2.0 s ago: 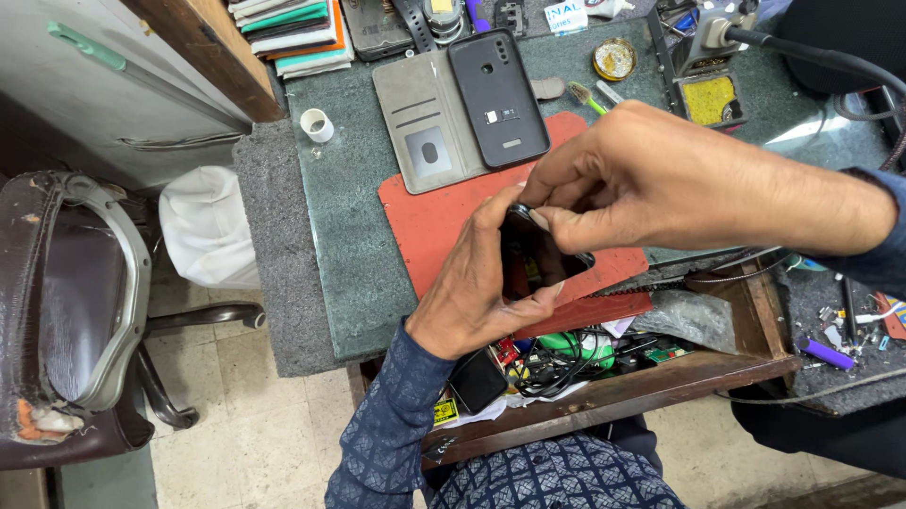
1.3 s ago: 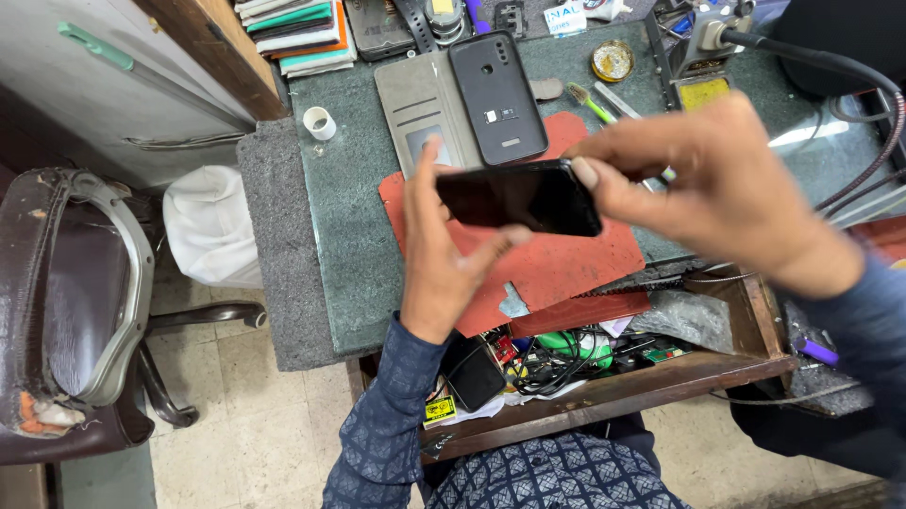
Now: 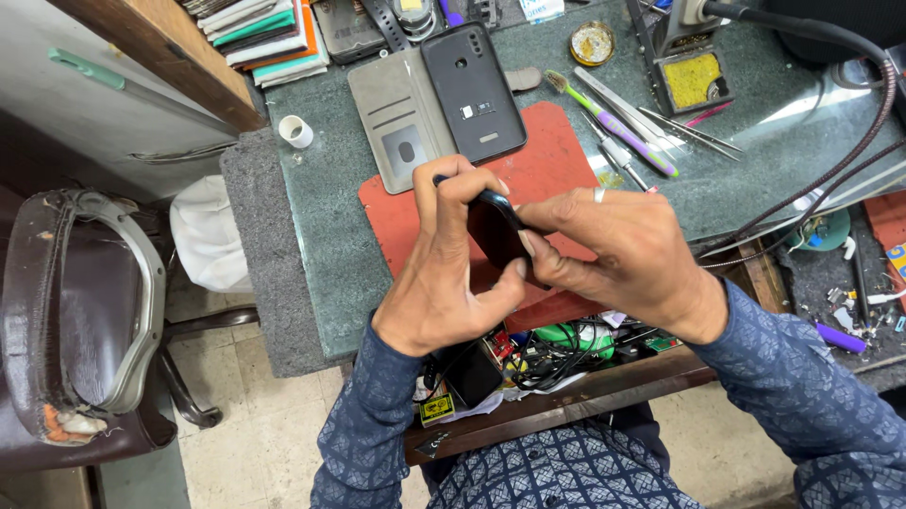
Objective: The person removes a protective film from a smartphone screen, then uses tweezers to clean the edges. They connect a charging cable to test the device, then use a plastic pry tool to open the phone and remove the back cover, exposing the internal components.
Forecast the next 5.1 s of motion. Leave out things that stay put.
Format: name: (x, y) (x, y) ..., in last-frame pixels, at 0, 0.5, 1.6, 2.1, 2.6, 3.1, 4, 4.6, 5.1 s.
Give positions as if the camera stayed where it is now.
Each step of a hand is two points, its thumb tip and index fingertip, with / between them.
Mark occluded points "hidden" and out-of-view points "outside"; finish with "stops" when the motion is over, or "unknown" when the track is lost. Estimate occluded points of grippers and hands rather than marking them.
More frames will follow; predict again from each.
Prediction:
smartphone body: (493, 229) (494, 240) (451, 235) (458, 238) (492, 243) (500, 252) (521, 252) (528, 263) (503, 256)
blue phone back cover: (500, 206) (491, 211) (452, 231) (458, 234) (494, 217) (507, 230) (524, 233) (534, 254) (510, 239)
left hand: (516, 266)/(492, 185) (530, 260)/(484, 187) (470, 246)/(405, 195) (486, 248)/(407, 172) (530, 256)/(449, 145) (533, 264)/(480, 173) (542, 280)/(508, 186) (541, 283)/(504, 190) (530, 278)/(481, 180)
right hand: (525, 247)/(527, 217) (519, 230)/(520, 211) (531, 283)/(515, 248) (539, 283)/(522, 248) (560, 253)/(526, 205) (564, 279)/(546, 239) (552, 273)/(552, 243) (542, 241)/(528, 219) (567, 275)/(544, 236)

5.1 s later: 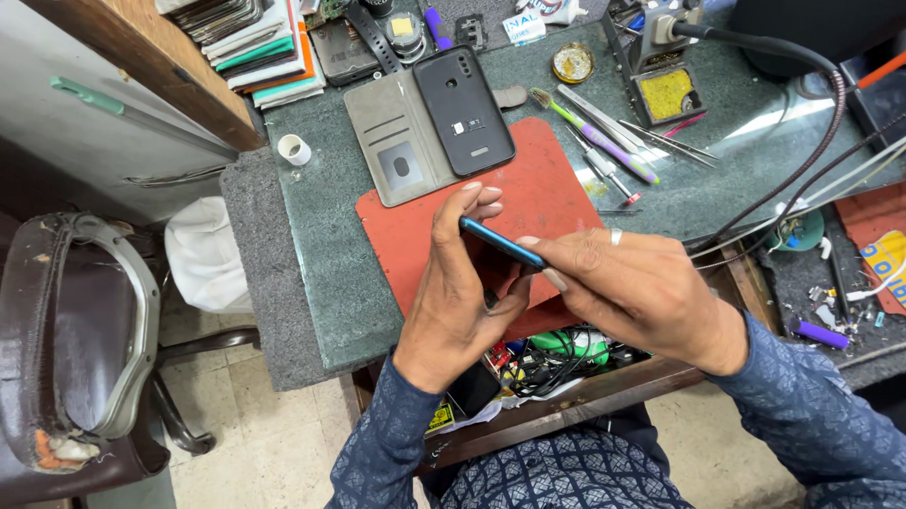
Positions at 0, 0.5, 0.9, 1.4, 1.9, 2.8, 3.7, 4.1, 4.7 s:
smartphone body: (497, 260) (501, 257) (501, 254) (524, 255) (441, 245) (450, 245) (479, 240) (480, 209) (448, 188)
blue phone back cover: (503, 243) (508, 239) (509, 235) (532, 242) (442, 238) (450, 241) (482, 231) (480, 204) (450, 184)
left hand: (523, 282)/(474, 187) (527, 281)/(477, 190) (525, 277)/(477, 185) (528, 283)/(506, 186) (491, 257)/(364, 174) (444, 239)/(380, 189) (426, 235)/(468, 209) (514, 269)/(460, 223) (458, 197)/(386, 160)
right hand: (558, 276)/(534, 239) (545, 273)/(542, 239) (548, 280)/(544, 241) (579, 275)/(563, 247) (559, 238)/(537, 204) (528, 276)/(525, 254) (528, 259)/(528, 221) (503, 225)/(500, 193) (532, 237)/(510, 208)

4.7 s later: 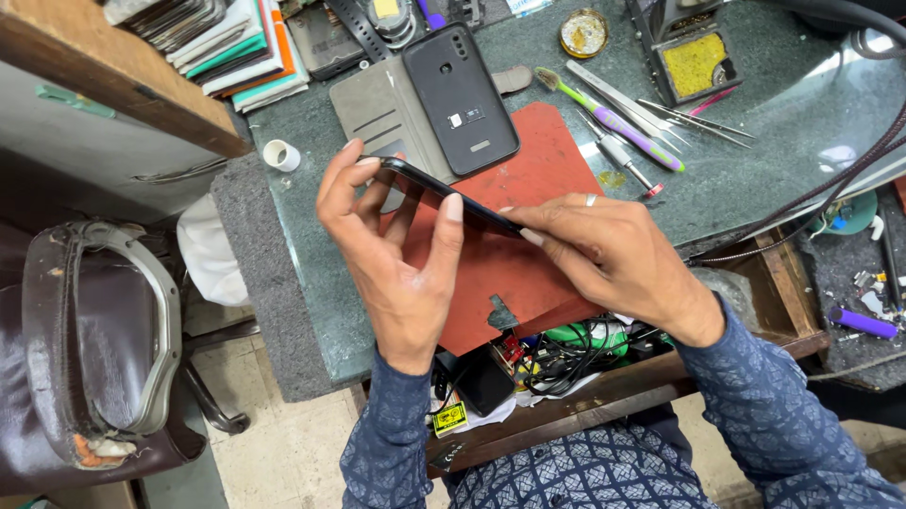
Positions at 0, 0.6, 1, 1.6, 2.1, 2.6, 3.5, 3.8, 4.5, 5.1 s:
smartphone body: (446, 195) (443, 191) (443, 192) (450, 189) (459, 189) (463, 196) (457, 202) (457, 204) (474, 209) (499, 235)
blue phone back cover: (447, 191) (444, 187) (444, 190) (451, 185) (463, 181) (462, 180) (460, 192) (459, 197) (476, 203) (503, 231)
left hand: (456, 205)/(375, 172) (463, 204)/(376, 170) (469, 208)/(385, 167) (478, 209)/(414, 152) (483, 228)/(448, 163) (519, 233)/(480, 177) (476, 239)/(444, 179) (465, 219)/(434, 172) (536, 257)/(498, 204) (456, 263)/(485, 210)
right hand: (540, 242)/(515, 212) (531, 252)/(520, 229) (529, 253)/(523, 234) (523, 251)/(527, 235) (507, 213)/(496, 188) (520, 214)/(512, 186) (496, 231)/(502, 200) (519, 244)/(510, 212) (518, 232)/(525, 209) (526, 245)/(525, 223)

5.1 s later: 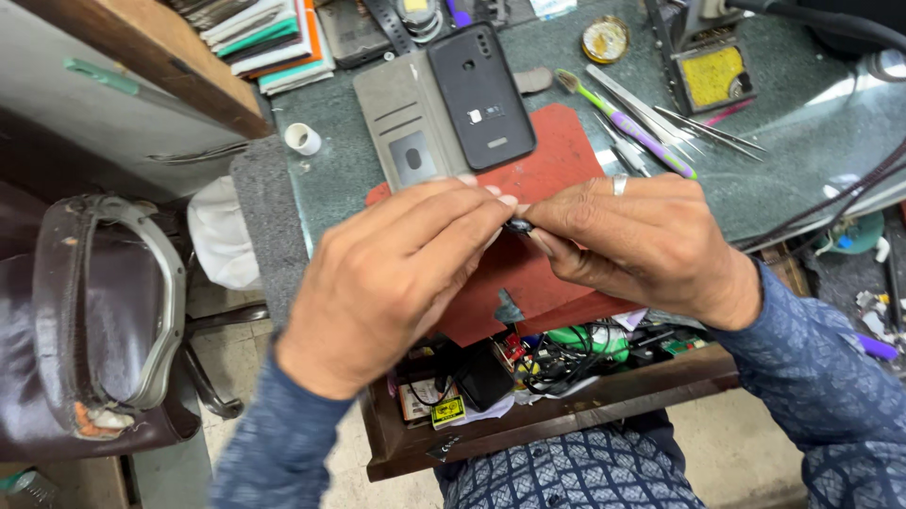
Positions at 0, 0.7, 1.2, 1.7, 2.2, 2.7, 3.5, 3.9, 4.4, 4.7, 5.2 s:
smartphone body: (514, 226) (505, 218) (514, 209) (514, 205) (512, 250) (483, 197) (456, 251) (462, 293) (471, 282) (493, 257) (492, 258)
blue phone back cover: (518, 222) (505, 212) (511, 203) (511, 200) (516, 229) (482, 182) (470, 218) (466, 286) (475, 277) (492, 247) (491, 251)
left hand: (470, 250)/(503, 198) (433, 242)/(498, 200) (457, 229)/(479, 203) (461, 224)/(455, 210) (488, 233)/(458, 220) (495, 214)/(463, 152) (498, 261)/(392, 188) (460, 354)/(383, 258) (448, 344)/(405, 243) (470, 311)/(416, 211) (466, 305)/(403, 206)
right hand: (538, 238)/(540, 216) (563, 212)/(534, 191) (559, 204)/(541, 188) (560, 200)/(526, 177) (547, 217)/(530, 194) (537, 202)/(519, 172) (529, 254)/(525, 224) (522, 311)/(509, 238) (529, 291)/(490, 209) (559, 253)/(517, 196) (556, 250)/(514, 197)

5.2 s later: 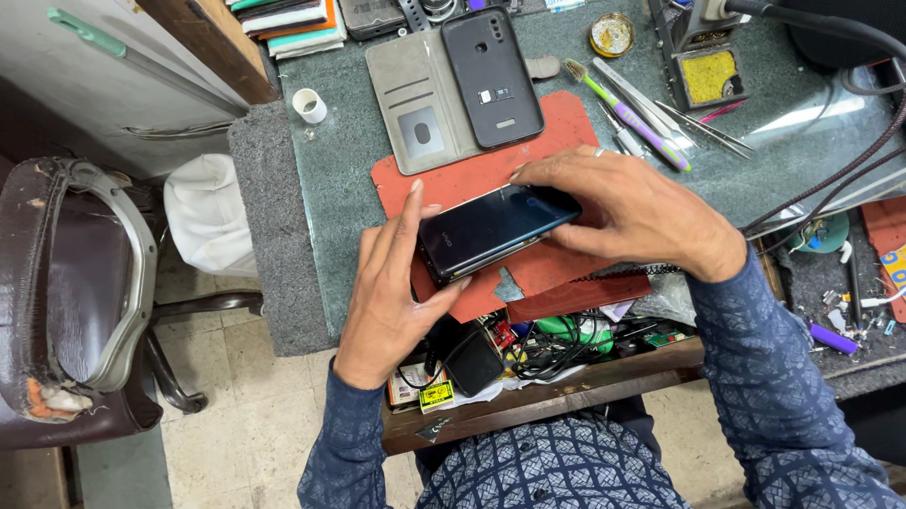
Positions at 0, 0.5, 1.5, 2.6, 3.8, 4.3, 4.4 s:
smartphone body: (495, 235) (485, 202) (473, 194) stops
blue phone back cover: (497, 226) (489, 204) (504, 241) (515, 255) stops
precision screwdriver with red cap: (626, 140) (626, 140) (626, 140) (626, 140) (654, 136) (571, 165) (561, 177)
left hand: (466, 282)/(413, 176) (458, 261)/(413, 171) (444, 303)/(465, 263) (474, 323)/(488, 291) (447, 264)/(434, 248) (462, 206)/(455, 165) (460, 209)/(454, 171)
right hand: (559, 230)/(521, 175) (528, 234)/(497, 150) (582, 241)/(571, 220) (588, 257)/(580, 237) (646, 140)/(654, 137) (567, 166)/(605, 107) (552, 183)/(574, 118)

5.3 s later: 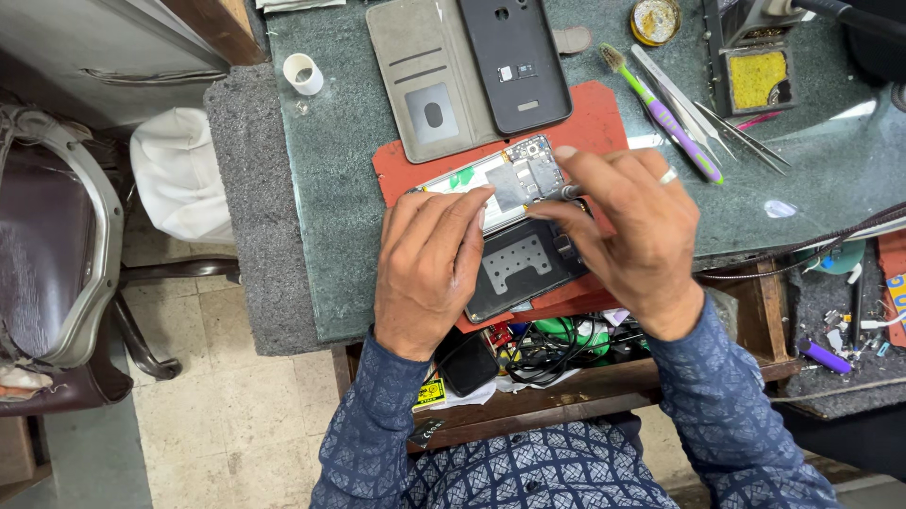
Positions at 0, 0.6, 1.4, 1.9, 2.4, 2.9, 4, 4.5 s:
precision screwdriver with red cap: (566, 192) (570, 193) (567, 196) (558, 193) (571, 192) (586, 192) (597, 192) (588, 186)
left hand: (479, 220)/(486, 187) (477, 221)/(485, 190) (485, 223)/(489, 201) (488, 226)/(491, 201) (507, 238)/(501, 205) (516, 248)/(508, 219) (530, 245)/(528, 224) (524, 234)/(521, 204)
right hand: (542, 204)/(567, 154) (549, 204)/(551, 163) (558, 183)/(541, 154) (568, 207)/(548, 164) (584, 192)/(587, 133) (600, 188)/(624, 139) (609, 187)/(645, 143) (600, 181)/(637, 141)

